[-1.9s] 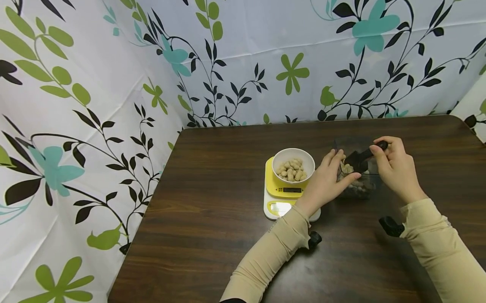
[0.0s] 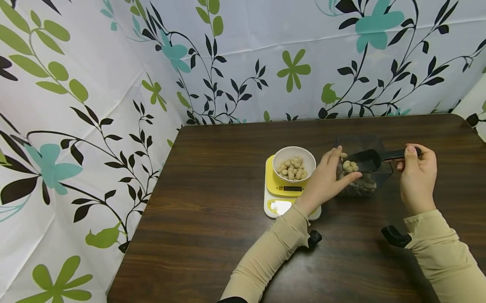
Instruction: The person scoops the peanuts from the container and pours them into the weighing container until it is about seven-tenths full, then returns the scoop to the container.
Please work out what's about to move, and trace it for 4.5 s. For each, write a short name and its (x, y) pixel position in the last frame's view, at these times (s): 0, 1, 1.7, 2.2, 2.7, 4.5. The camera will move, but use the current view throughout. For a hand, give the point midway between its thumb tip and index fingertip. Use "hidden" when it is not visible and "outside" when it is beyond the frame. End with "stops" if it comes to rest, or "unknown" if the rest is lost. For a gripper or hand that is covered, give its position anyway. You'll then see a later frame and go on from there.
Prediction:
black plastic scoop: (377, 157) (383, 156) (373, 141) (336, 145) (330, 149) (367, 154)
scoopful of peanuts: (350, 166) (359, 159) (345, 146) (313, 154) hidden hidden
left hand: (346, 159) (345, 160) (323, 145) (289, 156) (288, 162) (349, 157)
right hand: (404, 145) (410, 148) (398, 129) (357, 130) (348, 131) (393, 140)

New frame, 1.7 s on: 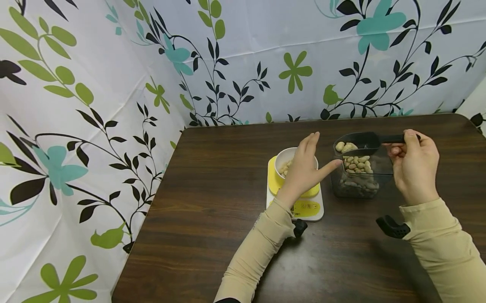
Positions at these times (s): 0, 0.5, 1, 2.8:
black plastic scoop: (374, 141) (337, 145) (331, 149) (369, 154)
scoopful of peanuts: (346, 147) (314, 155) hidden hidden
left hand: (324, 146) (291, 157) (290, 163) (350, 157)
right hand: (399, 130) (358, 131) (349, 132) (395, 140)

